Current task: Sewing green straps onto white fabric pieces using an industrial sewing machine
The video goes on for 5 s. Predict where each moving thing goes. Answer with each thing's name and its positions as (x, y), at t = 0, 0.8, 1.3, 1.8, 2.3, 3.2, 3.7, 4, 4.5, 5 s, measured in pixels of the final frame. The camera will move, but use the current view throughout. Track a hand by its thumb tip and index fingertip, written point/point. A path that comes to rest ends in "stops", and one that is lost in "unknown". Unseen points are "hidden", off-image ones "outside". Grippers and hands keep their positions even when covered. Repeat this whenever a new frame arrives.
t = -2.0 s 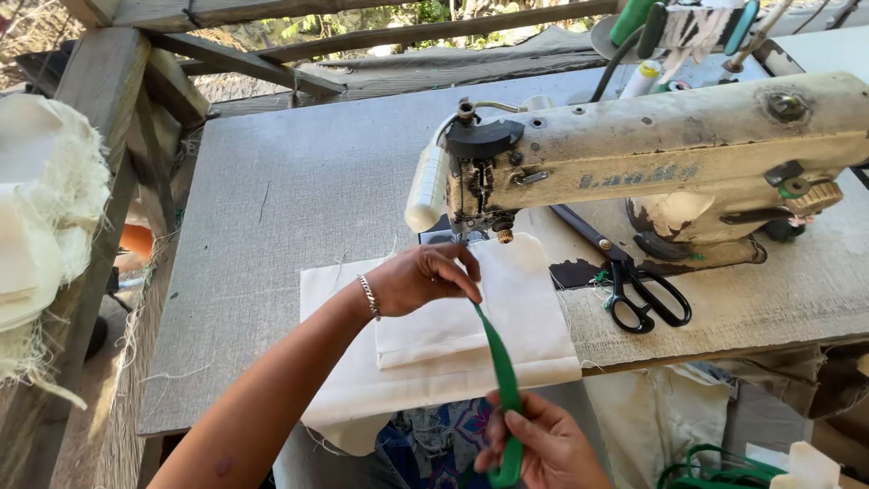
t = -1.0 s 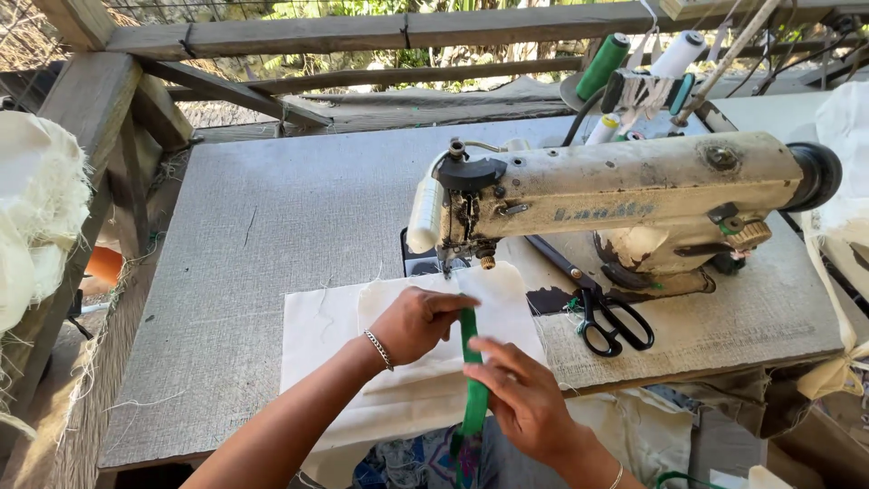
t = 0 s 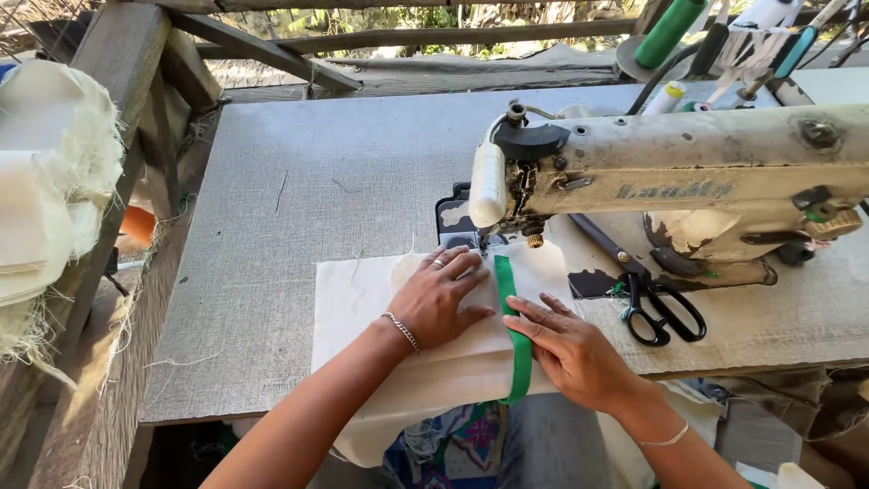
green strap: (521, 356) (511, 353) (515, 354) (509, 357) (507, 358) (506, 348) (505, 377) (504, 413) (518, 452) (510, 412)
white fabric panel with pocket: (434, 346) (441, 331) (443, 332) (442, 332) (442, 333) (460, 322) (452, 326) (446, 341) (451, 362) (446, 350)
left hand: (493, 311)/(488, 270) (496, 317)/(495, 274) (493, 324)/(496, 279) (494, 326)/(496, 282) (492, 325)/(496, 280) (491, 319)/(500, 286) (486, 367)/(503, 333) (483, 367)/(501, 338) (515, 452)/(522, 434) (505, 428)/(491, 360)
right hand: (532, 340)/(506, 319) (515, 334)/(492, 310) (516, 326)/(493, 307) (518, 316)/(491, 307) (515, 316)/(492, 306) (512, 307)/(487, 295) (489, 443)/(506, 391) (495, 468)/(500, 485) outside (520, 411)/(499, 391)

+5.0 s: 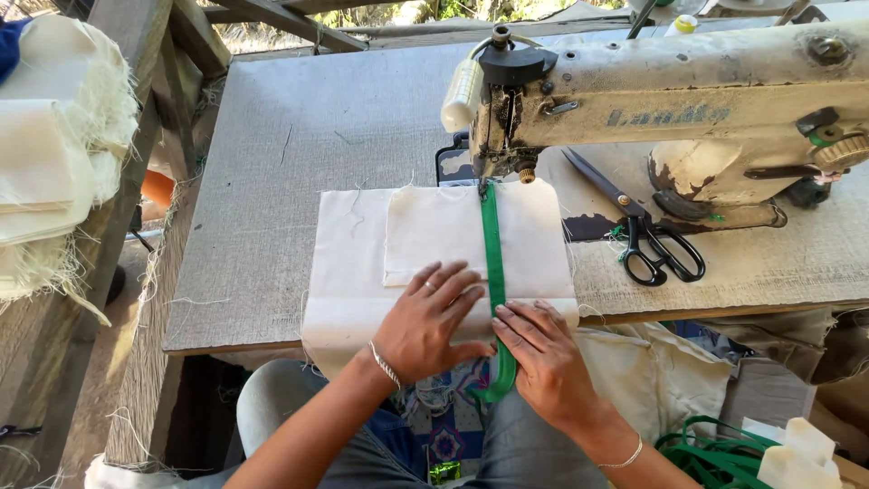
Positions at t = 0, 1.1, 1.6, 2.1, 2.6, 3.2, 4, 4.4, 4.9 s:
green strap: (502, 340) (502, 307) (503, 315) (500, 303) (498, 279) (500, 294) (494, 275) (493, 252) (493, 244)
white fabric panel with pocket: (439, 278) (447, 259) (443, 261) (442, 256) (441, 223) (437, 220) (429, 209) (434, 184) (435, 172)
left hand: (496, 351)/(484, 291) (477, 332)/(494, 288) (479, 369)/(495, 319) (475, 353)/(498, 310) (468, 290)/(488, 243) (478, 367)/(493, 318) (476, 356)/(493, 309) (474, 318)/(491, 275) (471, 300)/(488, 260)
right hand: (514, 341)/(493, 322) (512, 330)/(491, 301) (512, 347)/(497, 322) (512, 339)/(493, 318) (501, 260)/(487, 247) (514, 354)/(494, 328) (517, 351)/(493, 331) (511, 313)/(490, 294) (505, 301)/(486, 278)

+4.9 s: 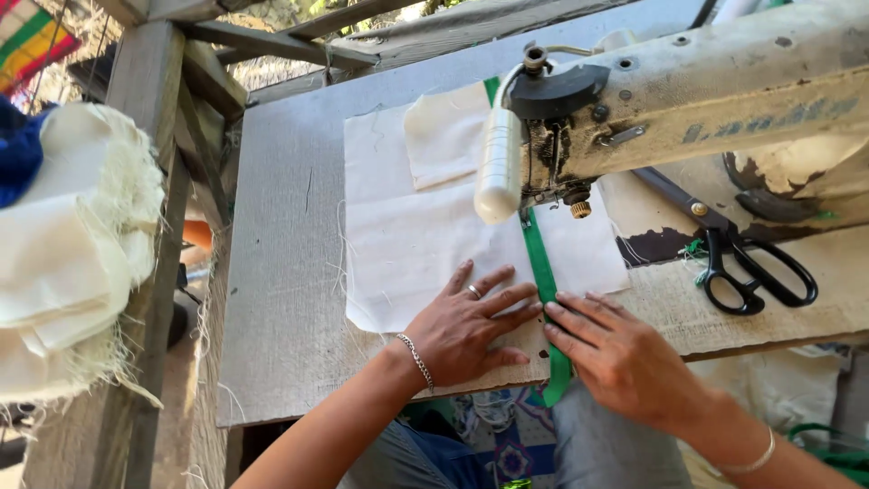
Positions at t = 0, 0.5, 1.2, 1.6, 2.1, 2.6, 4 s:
green strap: (546, 285) (547, 278) (549, 283) (547, 284) (547, 284) (590, 299) (555, 334)
white fabric panel with pocket: (468, 211) (468, 192) (466, 178) (463, 181) (459, 183) (437, 219) (613, 331)
black tailor scissors: (714, 224) (714, 224) (714, 224) (714, 224) (811, 242) (814, 230) (814, 230)
left hand: (528, 359)/(542, 303) (528, 339)/(537, 284) (510, 276)/(519, 261) (493, 179)/(495, 171) (499, 178)/(505, 157) (492, 185)/(482, 167) (552, 333)/(546, 276)
right hand: (568, 352)/(542, 326) (570, 329)/(542, 307) (572, 325)/(541, 299) (654, 395)/(671, 360) (859, 334)/(854, 288) (640, 450)/(634, 463) (552, 290)/(541, 233)

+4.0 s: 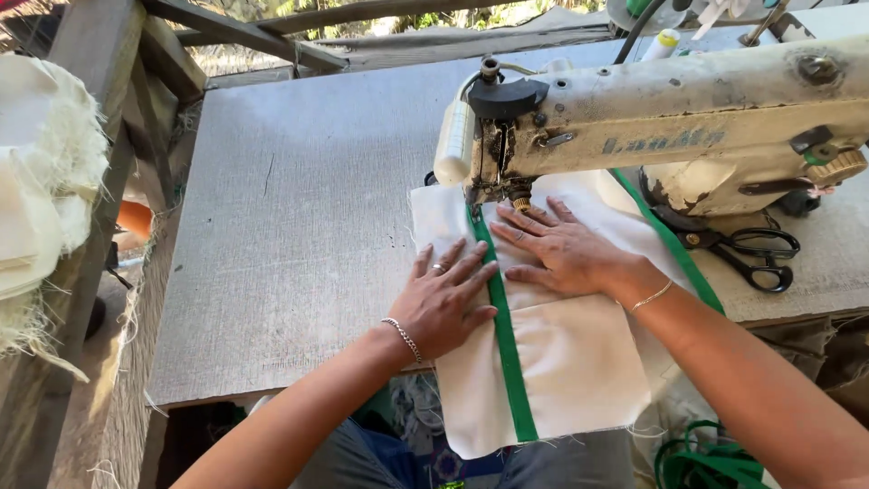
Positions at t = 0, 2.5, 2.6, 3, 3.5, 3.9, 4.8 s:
green strap: (501, 319) (495, 301) (493, 305) (494, 306) (496, 299) stops
white fabric panel with pocket: (550, 312) (550, 294) (548, 298) (548, 302) (548, 292) (557, 286) (554, 288)
left hand: (499, 312)/(497, 263) (497, 306)/(482, 242) (498, 307)/(482, 244) (494, 353)/(494, 293) (480, 361)/(495, 315) (472, 347)/(492, 297) (492, 406)/(505, 386)

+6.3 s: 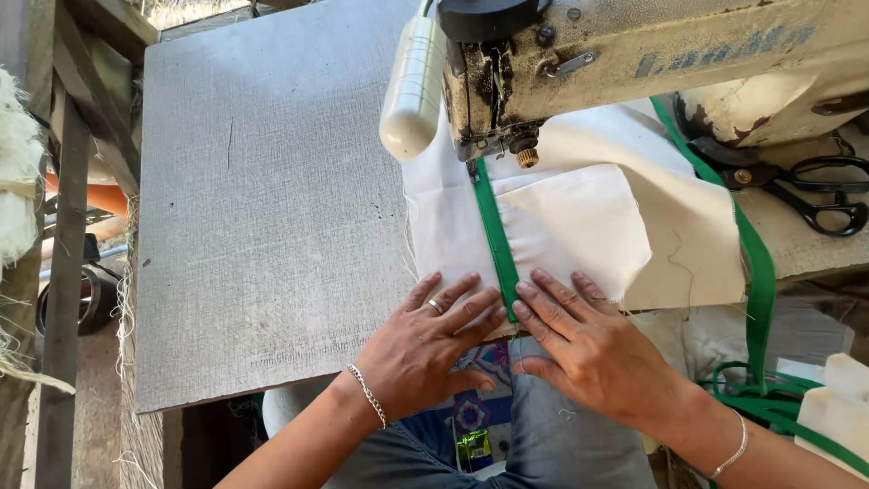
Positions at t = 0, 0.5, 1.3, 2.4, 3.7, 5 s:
green strap: (494, 234) (492, 201) (442, 27) (379, 439) (593, 277) (594, 322)
white fabric panel with pocket: (563, 211) (549, 146) (513, 97) (360, 325) (503, 293) (508, 294)
left hand: (495, 384)/(504, 315) (485, 319)/(494, 248) (453, 193)/(455, 173) (464, 371)/(429, 356) (497, 289)/(466, 225) (486, 263)/(441, 203)
right hand: (515, 367)/(514, 304) (506, 305)/(501, 240) (480, 226)/(516, 189) (464, 286)/(454, 256) (664, 334)/(650, 340) (542, 252)/(539, 197)

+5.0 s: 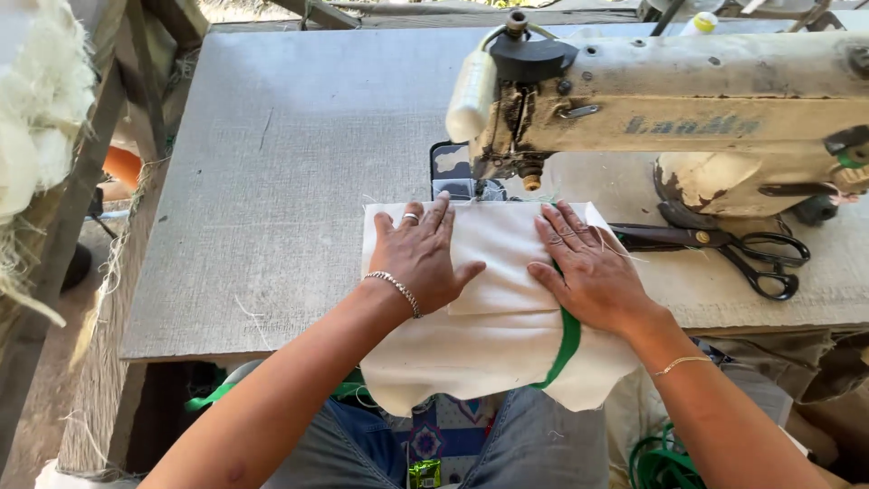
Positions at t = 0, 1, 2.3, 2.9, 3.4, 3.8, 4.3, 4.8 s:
green strap: (569, 340) (566, 310) (581, 321) (596, 315) (600, 318) (602, 320) (426, 386) outside
white fabric panel with pocket: (496, 302) (490, 294) (510, 294) (522, 289) (523, 290) (513, 290) (503, 284) (511, 314)
black tailor scissors: (713, 239) (778, 247) (782, 254) stops
left hand: (482, 268)/(449, 209) (489, 287)/(473, 223) (491, 286)/(465, 214) (494, 265)/(471, 200) (495, 267)/(472, 201) (493, 271)/(478, 209) (421, 409)/(407, 362) outside
right hand: (532, 268)/(537, 221) (773, 258)/(768, 229) (544, 285)/(548, 222) (564, 274)/(569, 206) (567, 279)/(575, 209) (567, 282)/(577, 221) (571, 281)/(575, 217) (563, 287)/(574, 221)

